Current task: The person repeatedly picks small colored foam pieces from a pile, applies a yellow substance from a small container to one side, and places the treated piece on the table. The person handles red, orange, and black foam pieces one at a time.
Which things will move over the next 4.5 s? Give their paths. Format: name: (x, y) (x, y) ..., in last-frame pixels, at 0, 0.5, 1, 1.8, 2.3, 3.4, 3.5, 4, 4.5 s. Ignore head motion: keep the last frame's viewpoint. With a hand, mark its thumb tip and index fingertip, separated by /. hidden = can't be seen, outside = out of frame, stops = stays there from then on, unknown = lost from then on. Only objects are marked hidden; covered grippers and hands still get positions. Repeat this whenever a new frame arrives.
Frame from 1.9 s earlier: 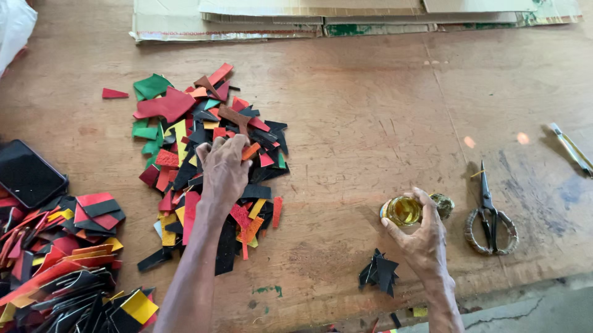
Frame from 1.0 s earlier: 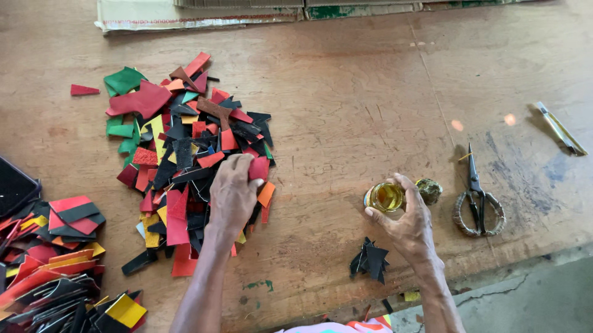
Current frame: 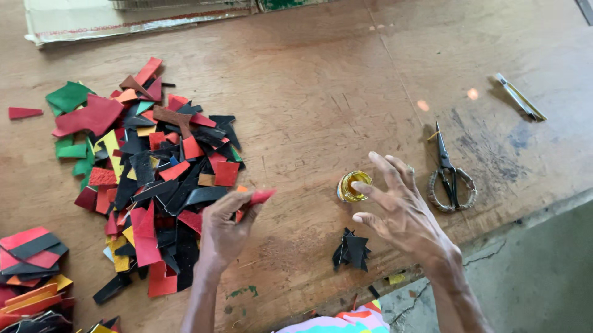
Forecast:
crimson trapezoid foam piece: (260, 197) (280, 219) (316, 205) (322, 214) (315, 212) (295, 211) (297, 214) (311, 210) (352, 204)
left hand: (261, 206)/(257, 193) (289, 229)/(285, 226) (304, 217)/(302, 200) (309, 215)/(314, 192) (305, 213)/(309, 190) (289, 213)/(285, 199) (292, 216)/(287, 201) (304, 211)/(301, 195) (343, 202)/(347, 190)
right hand: (356, 220)/(353, 187) (355, 214)/(354, 189) (367, 228)/(368, 203) (336, 260)/(334, 198) (328, 273)/(326, 214) (366, 222)/(359, 187) (359, 217)/(354, 185) (371, 225)/(373, 204) (366, 244)/(375, 193)

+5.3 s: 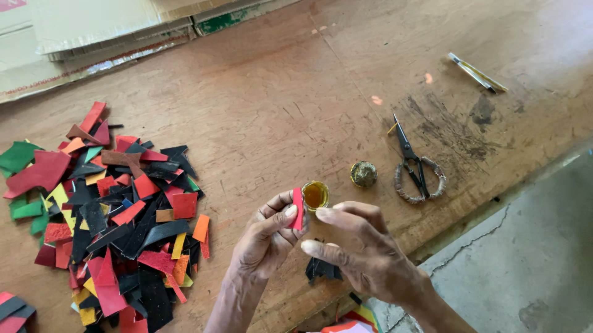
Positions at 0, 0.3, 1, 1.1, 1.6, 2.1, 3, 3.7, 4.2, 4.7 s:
crimson trapezoid foam piece: (296, 209) (296, 208) (292, 198) (295, 176) (337, 129) (328, 131) stops
orange foam piece: (201, 228) (201, 228) (201, 228) (201, 228) (201, 228) (201, 228) (231, 217) (290, 222) (306, 224) (302, 224)
left hand: (291, 208)/(298, 195) (291, 211)/(299, 198) (285, 199)/(283, 185) (292, 184)/(291, 172) (330, 134)/(338, 127) (303, 141)/(315, 119) (228, 223)/(222, 217) (284, 221)/(281, 202) (296, 224)/(298, 210) (293, 224)/(296, 209)
right hand: (318, 249)/(300, 238) (324, 242)/(301, 237) (321, 274)/(301, 265) (338, 261)/(321, 250) (384, 218)/(377, 200) (370, 207)/(390, 171) (337, 221)/(331, 187) (344, 223)/(339, 197) (328, 264)/(319, 215) (321, 274)/(307, 235)

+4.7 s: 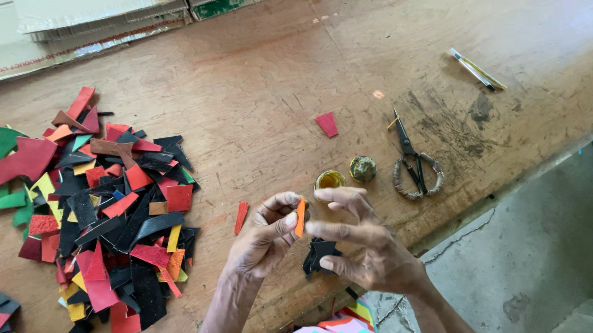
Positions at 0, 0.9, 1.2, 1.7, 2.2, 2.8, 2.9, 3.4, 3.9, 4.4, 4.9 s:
orange foam piece: (300, 217) (282, 213) (278, 217) (288, 215) (301, 218) (301, 217) (298, 215) (288, 197) (329, 125) (331, 124) (331, 121)
left hand: (292, 217)/(295, 202) (275, 216)/(280, 194) (275, 226)/(277, 215) (284, 216)/(283, 198) (293, 220)/(298, 197) (293, 222)/(303, 199) (291, 218)/(298, 197) (281, 202)/(283, 186) (323, 127)/(329, 123) (322, 127)/(331, 120) (298, 148)/(292, 146)
right hand: (320, 267)/(307, 228) (346, 224)/(337, 191) (342, 210)/(331, 185) (348, 222)/(349, 204) (319, 271)/(310, 209) (313, 256)/(312, 201) (309, 260)/(305, 212) (320, 263)/(302, 251) (376, 219)/(376, 196) (376, 213)/(379, 188) (368, 221)/(375, 194)

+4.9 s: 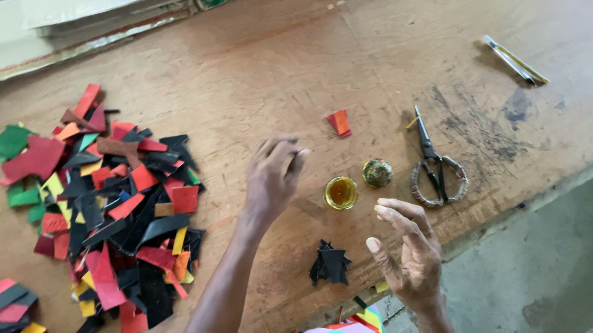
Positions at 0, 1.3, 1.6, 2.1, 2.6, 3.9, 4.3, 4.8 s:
red square foam piece: (184, 199) (295, 221) (294, 222) (300, 237) (299, 229) (282, 232) (292, 226) (297, 235)
left hand: (302, 155)/(296, 153) (292, 225)/(288, 215) (288, 228)/(290, 209) (291, 241)/(299, 218) (290, 235)/(295, 213) (276, 233)/(278, 215) (286, 226)/(291, 206) (292, 237)/(299, 208)
right hand: (371, 239)/(380, 211) (335, 228)/(334, 195) (353, 245)/(358, 223) (319, 273)/(311, 231) (320, 260)/(304, 242) (342, 226)/(337, 190) (342, 253)/(342, 211) (309, 278)/(304, 221)

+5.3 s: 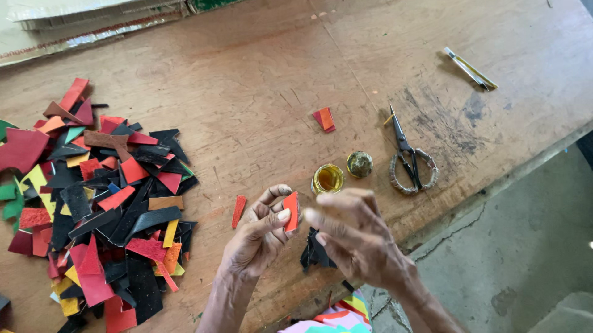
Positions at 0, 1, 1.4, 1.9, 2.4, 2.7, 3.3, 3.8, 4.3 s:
red square foam piece: (290, 212) (305, 157) (330, 118) (329, 117) (321, 119) stops
narrow red foam strip: (239, 211) (239, 211) (239, 211) (239, 211) (239, 211) (239, 211) (240, 213) (273, 219) (285, 222)
left hand: (286, 213)/(288, 188) (298, 164)/(301, 159) (321, 128)/(328, 121) (319, 128)/(328, 121) (303, 127)/(312, 111) (224, 150)/(226, 149) (236, 216)/(222, 205) (267, 223)/(266, 207) (276, 227)/(278, 207)
right hand: (316, 233)/(302, 214) (362, 188)/(374, 155) (383, 189)/(397, 159) (379, 193)/(390, 162) (374, 198)/(386, 168) (368, 206)/(379, 175) (328, 207)/(325, 177) (337, 204)/(336, 180) (308, 266)/(299, 209)

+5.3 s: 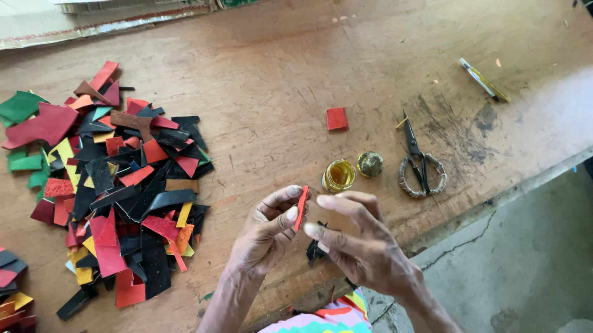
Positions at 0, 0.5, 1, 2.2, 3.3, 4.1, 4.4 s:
narrow red foam strip: (301, 208) (299, 202) (290, 220) (304, 211) (295, 203) (299, 225) (297, 214)
right hand: (322, 242)/(306, 226) (320, 241)/(298, 229) (354, 208)/(349, 175) (320, 249)/(313, 191) (321, 238)/(295, 225) (326, 212)/(306, 196) (325, 220)/(305, 205)

